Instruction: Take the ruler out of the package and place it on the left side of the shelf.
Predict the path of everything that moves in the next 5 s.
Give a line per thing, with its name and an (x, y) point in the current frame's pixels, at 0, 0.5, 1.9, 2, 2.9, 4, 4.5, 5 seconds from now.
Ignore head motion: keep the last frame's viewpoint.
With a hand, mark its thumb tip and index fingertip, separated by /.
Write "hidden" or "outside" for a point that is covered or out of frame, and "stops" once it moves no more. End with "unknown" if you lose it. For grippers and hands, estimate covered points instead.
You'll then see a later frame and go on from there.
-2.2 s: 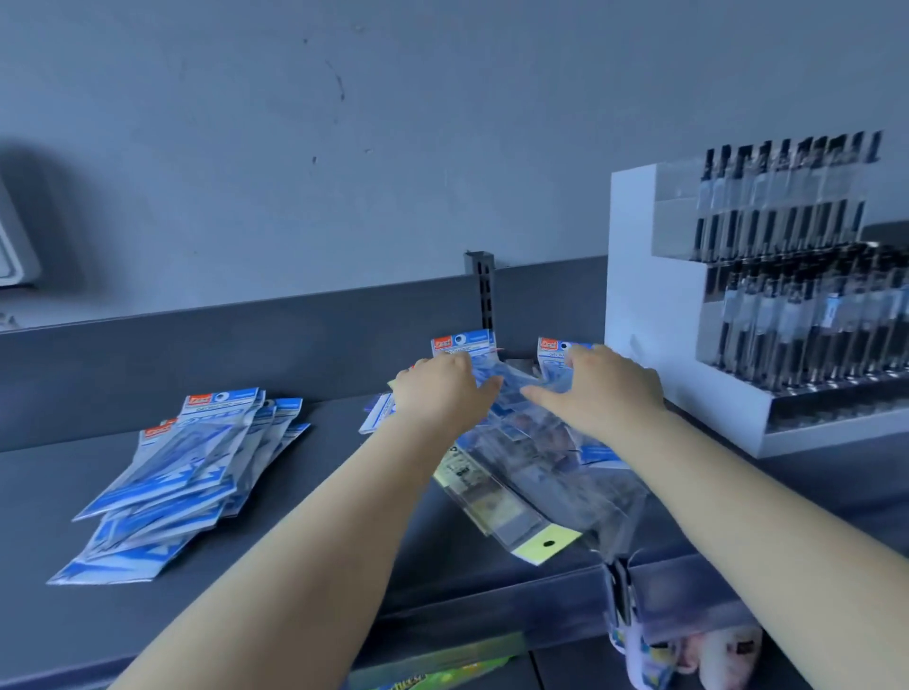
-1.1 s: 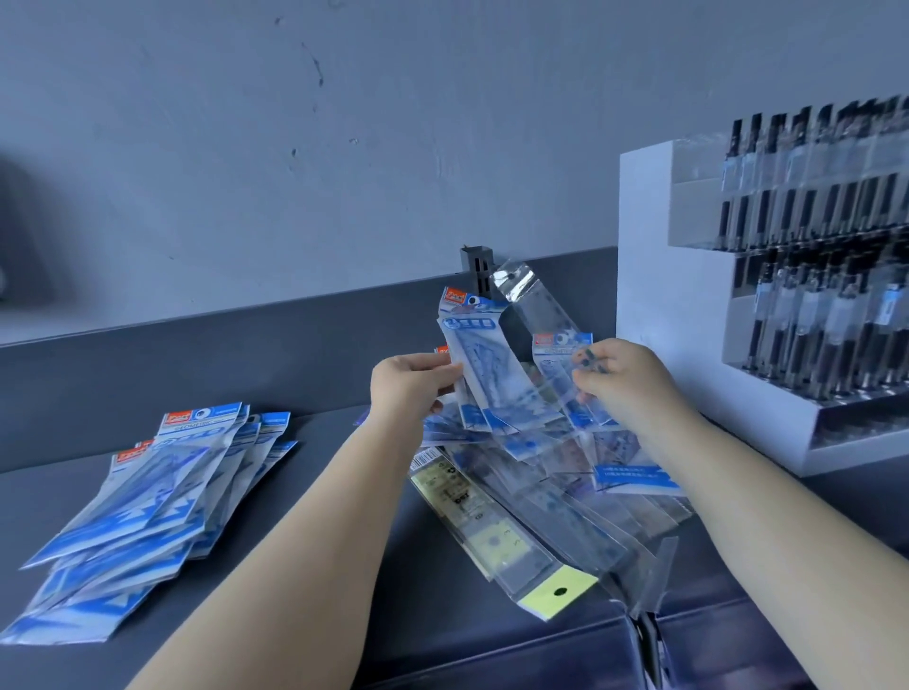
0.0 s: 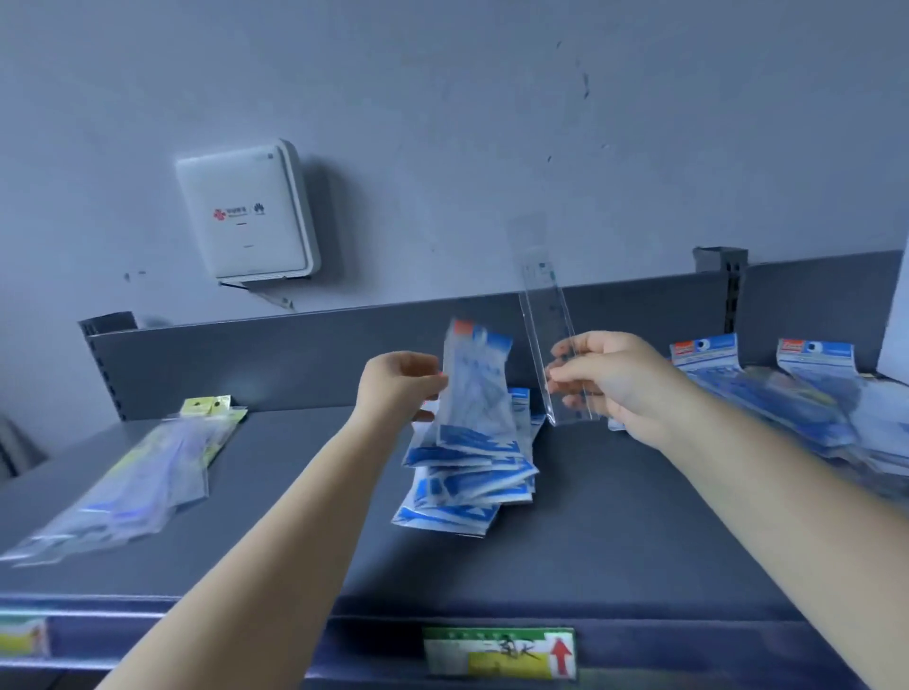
blue triangle ruler set pack: (476, 391) (444, 413) (444, 413) (444, 413) (444, 413) (444, 413) (444, 413) hidden
clear ruler in plastic sleeve: (550, 339) (268, 380) (153, 469) (153, 469) hidden hidden hidden hidden
blue triangle ruler set pack: hidden hidden hidden hidden (763, 396) (735, 360) (592, 327) (478, 417)
clear ruler in plastic sleeve: hidden hidden hidden hidden (896, 404) (907, 330) (722, 290) (487, 325)
left hand: (444, 379)/(442, 366) (218, 391)/(231, 376) (512, 383)/(503, 364) (558, 385)/(545, 365) (796, 415)/(719, 401) (708, 376)/(717, 367) (582, 365)/(584, 339) (406, 396)/(402, 375)
right hand: (553, 374)/(551, 357) (298, 413)/(290, 390) (545, 401)/(550, 372) (593, 403)/(597, 372) (833, 428)/outside (889, 391)/(896, 377) (699, 371)/(704, 351) (489, 391)/(490, 374)

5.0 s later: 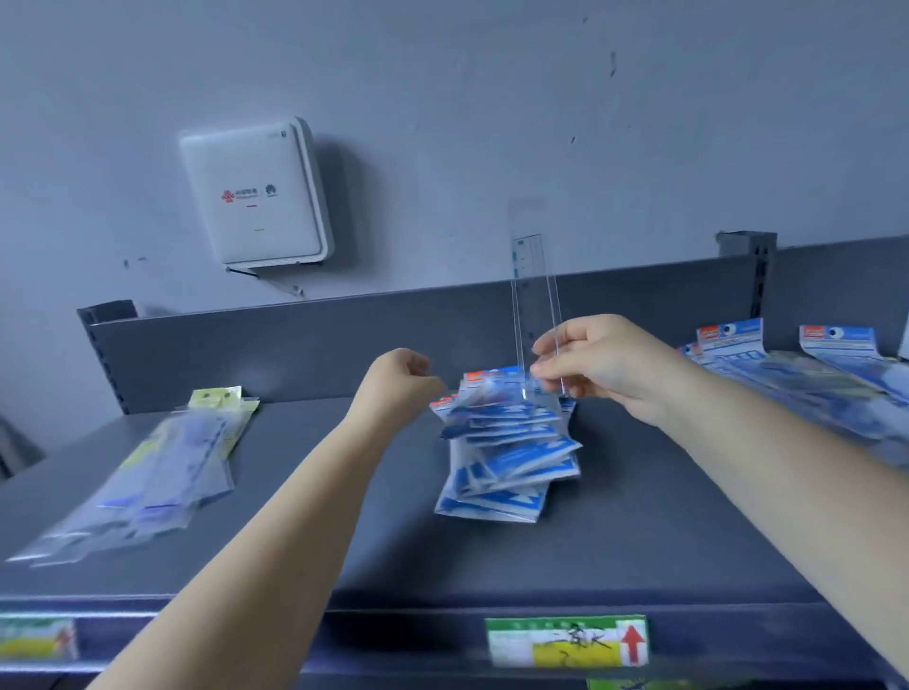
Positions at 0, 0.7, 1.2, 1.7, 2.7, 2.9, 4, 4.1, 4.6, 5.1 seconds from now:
clear ruler in plastic sleeve: (535, 306) (128, 370) (158, 415) (187, 460) hidden hidden hidden hidden hidden hidden
clear ruler with yellow label: hidden hidden hidden hidden hidden (817, 385) (646, 277) (599, 289) (393, 326) (202, 372)
blue triangle ruler set pack: (852, 356) (852, 356) (852, 356) (852, 356) (852, 356) (864, 371) (771, 281) (712, 281) (488, 384) (477, 406)
left hand: (436, 383)/(429, 362) (136, 422)/(143, 391) (231, 405)/(234, 380) (551, 371)/(541, 348) (811, 390)/(768, 401) (807, 397)/(768, 377) (653, 371)/(644, 336) (603, 377)/(600, 338) (400, 399)/(393, 365) (205, 431)/(198, 403)
right hand: (531, 376)/(532, 358) (157, 424)/(170, 410) (281, 394)/(282, 371) (603, 383)/(600, 355) outside outside (838, 319)/(838, 305) (771, 321)/(772, 308) (547, 361)/(559, 334) (319, 391)/(299, 383)

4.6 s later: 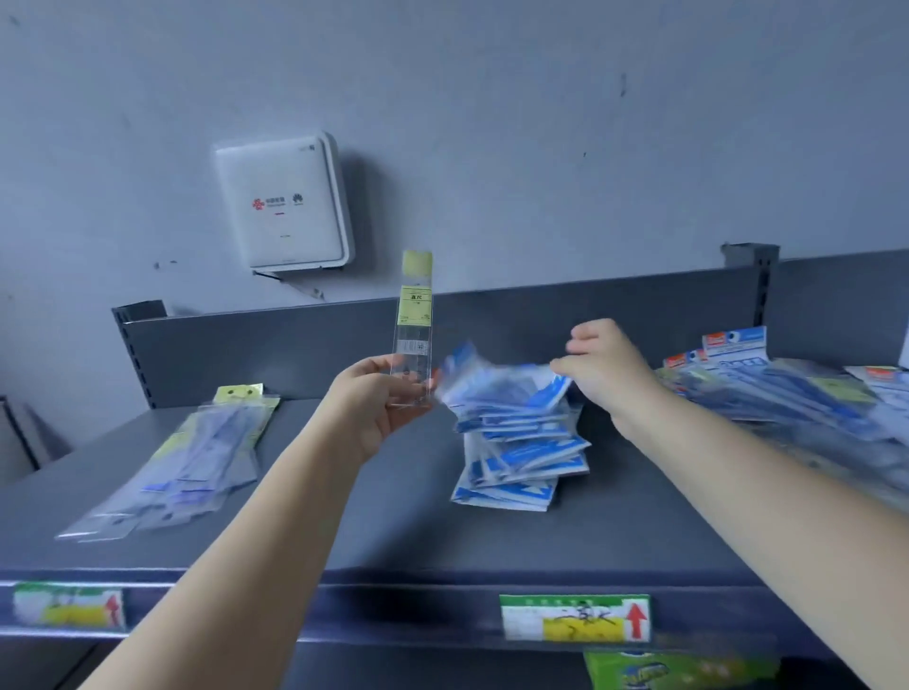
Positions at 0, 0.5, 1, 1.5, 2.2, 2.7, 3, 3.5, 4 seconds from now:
clear ruler with yellow label: (413, 327) (234, 367) (203, 437) (203, 437) hidden hidden hidden hidden hidden
blue triangle ruler set pack: (500, 384) (488, 405) stops
blue triangle ruler set pack: (746, 370) (746, 370) (746, 370) (746, 370) (746, 370) (746, 370) (770, 384) (778, 401) (761, 398)
clear ruler with yellow label: hidden hidden hidden hidden hidden (867, 381) (889, 377) outside (905, 347)
left hand: (418, 396)/(413, 364) (235, 423)/(229, 396) (204, 422)/(193, 404) (458, 380)/(445, 356) (810, 397)/(771, 369) (840, 415)/(817, 394) (851, 406)/(798, 393) (831, 407)/(746, 410) (784, 418)/(735, 413)
right hand: (557, 363)/(569, 338) (342, 387)/(324, 380) (313, 403)/(310, 393) (508, 378)/(506, 364) (845, 392)/(843, 371) (856, 425)/outside (891, 398)/(905, 410) outside outside

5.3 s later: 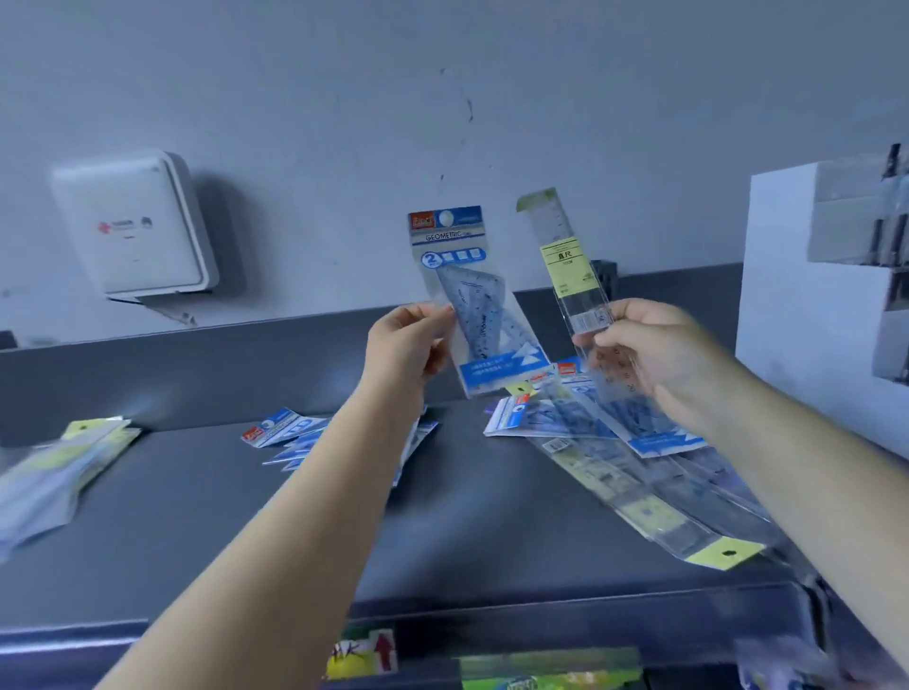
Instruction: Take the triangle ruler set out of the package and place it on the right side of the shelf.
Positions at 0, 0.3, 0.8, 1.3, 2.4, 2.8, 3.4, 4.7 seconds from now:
blue triangle ruler set pack: (476, 303) (357, 354) (351, 429) (351, 429) (351, 429) (351, 429) (351, 429) hidden
clear ruler with yellow label: (575, 285) (400, 326) (165, 381) outside hidden hidden hidden outside
blue triangle ruler set pack: hidden hidden hidden hidden hidden (633, 409) (604, 407) (318, 365)
blue triangle ruler set pack: (639, 420) (639, 420) (639, 420) (639, 420) (639, 420) (639, 420) (776, 431) (403, 318)
left hand: (454, 315)/(442, 322) (333, 357)/(323, 361) (167, 401)/(173, 390) outside (517, 422)/(512, 393) (657, 425)/(623, 412) (642, 444)/(568, 403) (311, 399)/(305, 375)
right hand: (596, 341)/(578, 325) (433, 367)/(417, 353) (217, 411)/(197, 402) (13, 448)/(71, 438) (558, 406)/(568, 374) (741, 437)/(743, 411) (713, 448)/(757, 418) (422, 349)/(406, 332)

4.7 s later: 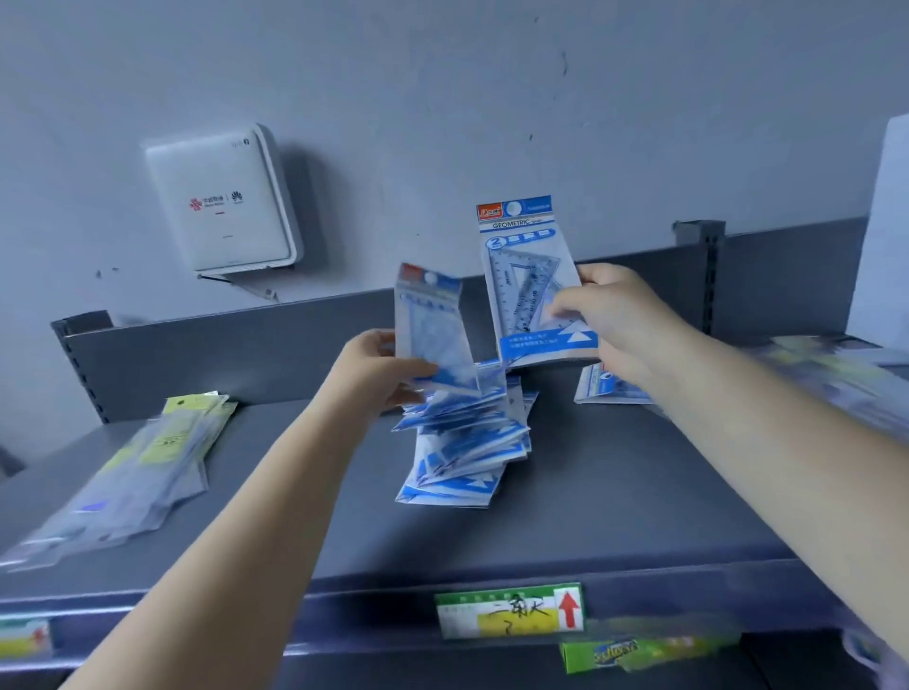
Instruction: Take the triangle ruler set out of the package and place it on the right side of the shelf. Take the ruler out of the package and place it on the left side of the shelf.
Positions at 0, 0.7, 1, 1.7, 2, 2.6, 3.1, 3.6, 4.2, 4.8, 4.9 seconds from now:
blue triangle ruler set pack: (433, 334) (464, 384) stops
blue triangle ruler set pack: (534, 282) (494, 364) stops
clear ruler with blue markings: hidden hidden hidden hidden (676, 382) (678, 378) (618, 327) (401, 308) (114, 390) (133, 487) hidden
purple-tinted ruler: hidden hidden hidden (795, 370) (804, 368) (826, 290) (748, 241) (487, 278) (147, 371) (146, 467) (146, 467)
left hand: (436, 368)/(422, 344) (446, 369)/(433, 350) (592, 343)/(571, 309) (757, 397)/(674, 377) (711, 392)/(649, 368) (682, 359)/(690, 362) (615, 322)/(617, 310) (408, 322)/(406, 310) (126, 406)/(117, 388) (129, 423)/(133, 411) (156, 409)/(156, 394)
right hand: (554, 314)/(534, 297) (549, 354)/(540, 328) (689, 336)/(672, 308) (827, 367)/(821, 334) (798, 397)/(879, 371) (860, 326)/(861, 319) (753, 289)/(761, 273) (496, 333)/(504, 313) (152, 398)/(166, 385) (184, 406)/(195, 378) (211, 391)/(214, 365)

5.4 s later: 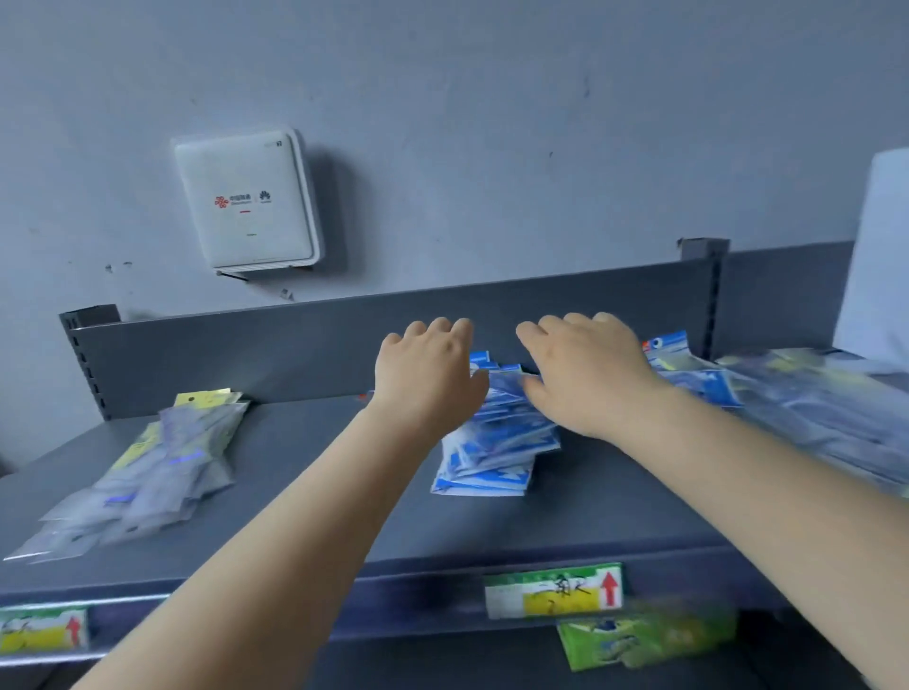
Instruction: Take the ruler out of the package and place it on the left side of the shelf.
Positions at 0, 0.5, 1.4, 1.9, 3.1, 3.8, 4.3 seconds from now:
bunch of packaged clear rulers: (824, 391) (824, 391) (858, 411) (887, 353) (634, 323) (396, 342) (257, 381)
purple-tinted ruler in sleeve: hidden hidden hidden hidden (580, 290) (287, 342) (156, 467)
left hand: (485, 352)/(466, 322) (820, 376)/(781, 344) (783, 366)/(764, 357) (791, 353)/(772, 350) (584, 290)/(588, 295) (290, 324)/(286, 335) (165, 403)/(147, 402)
right hand: (512, 355)/(518, 328) (879, 378)/(883, 353) (835, 405)/(855, 391) (885, 349)/(892, 324) (614, 311)/(617, 290) (366, 329)/(377, 312) (212, 381)/(249, 351)

